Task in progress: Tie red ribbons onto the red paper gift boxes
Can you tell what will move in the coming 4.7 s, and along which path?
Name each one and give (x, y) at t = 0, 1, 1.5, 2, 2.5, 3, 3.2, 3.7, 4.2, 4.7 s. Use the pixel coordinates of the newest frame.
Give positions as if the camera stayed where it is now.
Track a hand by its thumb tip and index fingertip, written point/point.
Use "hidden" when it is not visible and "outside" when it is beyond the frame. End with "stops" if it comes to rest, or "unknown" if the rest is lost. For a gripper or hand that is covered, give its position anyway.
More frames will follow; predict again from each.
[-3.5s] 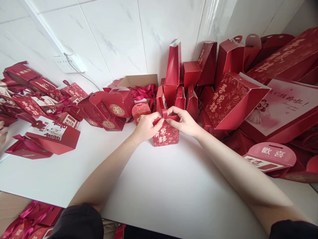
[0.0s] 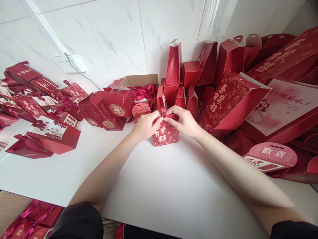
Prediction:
red floral gift box with gold characters: (165, 133) (165, 133) (165, 132) (166, 133) (167, 132) (167, 132) (166, 131) (166, 127) (165, 124) (165, 124)
left hand: (162, 118)/(156, 124) (160, 121)/(161, 121) (166, 120)/(167, 118) (167, 122)/(164, 124) (168, 124)/(164, 124) (168, 124)/(166, 121) (165, 120)/(161, 114) (153, 118)/(160, 120) (153, 118)/(160, 120) (152, 118)/(159, 117)
right hand: (166, 119)/(167, 119) (168, 120)/(166, 119) (171, 111)/(170, 115) (167, 116)/(163, 116) (168, 112)/(164, 111) (173, 107)/(170, 114) (173, 109)/(170, 118) (180, 107)/(166, 116) (178, 109)/(167, 116) (178, 109)/(168, 115)

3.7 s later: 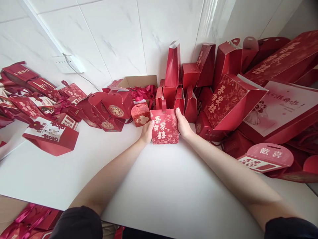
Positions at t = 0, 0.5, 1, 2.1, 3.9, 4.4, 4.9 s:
red floral gift box with gold characters: (165, 127) (164, 125) (164, 125) (164, 125) (160, 133) (75, 141) (56, 139)
left hand: (153, 119)/(159, 121) (152, 118)/(159, 121) (151, 118)/(159, 118) (152, 118)/(158, 119) (147, 114)/(152, 120) (64, 141)/(60, 141) (69, 142)/(9, 146)

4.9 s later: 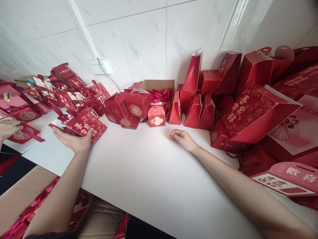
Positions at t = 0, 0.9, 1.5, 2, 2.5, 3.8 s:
red floral gift box with gold characters: (85, 127) (71, 127) stops
small red box with gold emblem and cord handle: (119, 106) (119, 106) (118, 105) (108, 107) (181, 145) (187, 142)
left hand: (94, 131)/(54, 128) (88, 134)/(52, 134) (127, 115)/(103, 98) (129, 120)/(84, 106) (164, 154)/(174, 131) (182, 106)/(187, 92)
right hand: (170, 133)/(170, 138) (169, 133)/(170, 138) (169, 133)/(170, 139) (169, 132)/(170, 136) (185, 120)/(184, 125) (197, 103)/(192, 109)

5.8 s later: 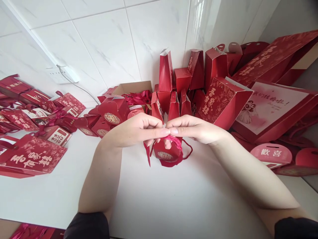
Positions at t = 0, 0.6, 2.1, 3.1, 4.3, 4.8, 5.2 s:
red satin ribbon: (172, 141) (173, 163) (181, 159) (184, 170) (176, 121) (173, 149) (176, 129)
left hand: (171, 136)/(155, 143) (176, 155)/(162, 161) (180, 169)/(178, 168) (174, 177)/(165, 175) unknown
right hand: (169, 134)/(168, 146) (184, 169)/(174, 168) (187, 157)/(193, 152) (182, 161)/(188, 172) (185, 117)/(181, 130) (180, 144)/(193, 156) (204, 128)/(217, 137)

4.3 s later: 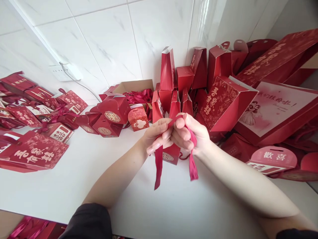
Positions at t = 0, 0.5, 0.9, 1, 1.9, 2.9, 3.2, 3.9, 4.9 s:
small red box with gold emblem and cord handle: (170, 153) (170, 153) (170, 153) (170, 153) (170, 150) (152, 156) (152, 157) (151, 158) (146, 152)
red satin ribbon: (175, 121) (172, 149) (176, 129) (177, 127) (270, 140) (192, 150) (190, 151) (197, 168) (174, 154)
right hand: (184, 117)/(180, 130) (179, 145)/(191, 157) (204, 129)/(218, 139) (214, 122)/(228, 132) (260, 77)/(259, 80) (181, 141)/(182, 146) (180, 141)/(182, 146) (175, 145)/(172, 147) (157, 139)/(156, 138)

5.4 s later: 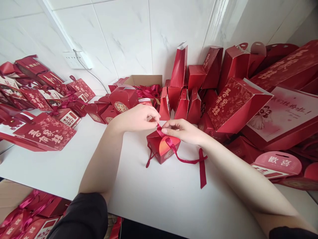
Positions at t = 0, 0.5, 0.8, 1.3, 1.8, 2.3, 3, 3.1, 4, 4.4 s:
small red box with gold emblem and cord handle: (163, 145) (164, 144) (166, 146) (169, 147) (168, 147) (167, 147) (167, 147) (167, 147) (180, 129) (180, 113)
red satin ribbon: (179, 157) (177, 157) (178, 157) (181, 158) (180, 157) (164, 133) (162, 130) (161, 130) (191, 114) (194, 89)
left hand: (157, 124)/(156, 128) (154, 129)/(151, 131) (155, 128)/(157, 131) (160, 131)/(163, 132) (163, 126)/(160, 129) (140, 91)/(138, 94) (134, 83)/(130, 90) (132, 81)/(129, 89) (162, 71)/(160, 74) (194, 73)/(192, 74)
right hand: (163, 132)/(164, 136) (164, 129)/(170, 136) (161, 132)/(174, 138) (164, 131)/(176, 136) (163, 131)/(174, 136) (168, 138)/(172, 140) (184, 145)/(184, 145) (184, 144)/(183, 143) (223, 77)/(230, 68) (207, 82)/(207, 76)

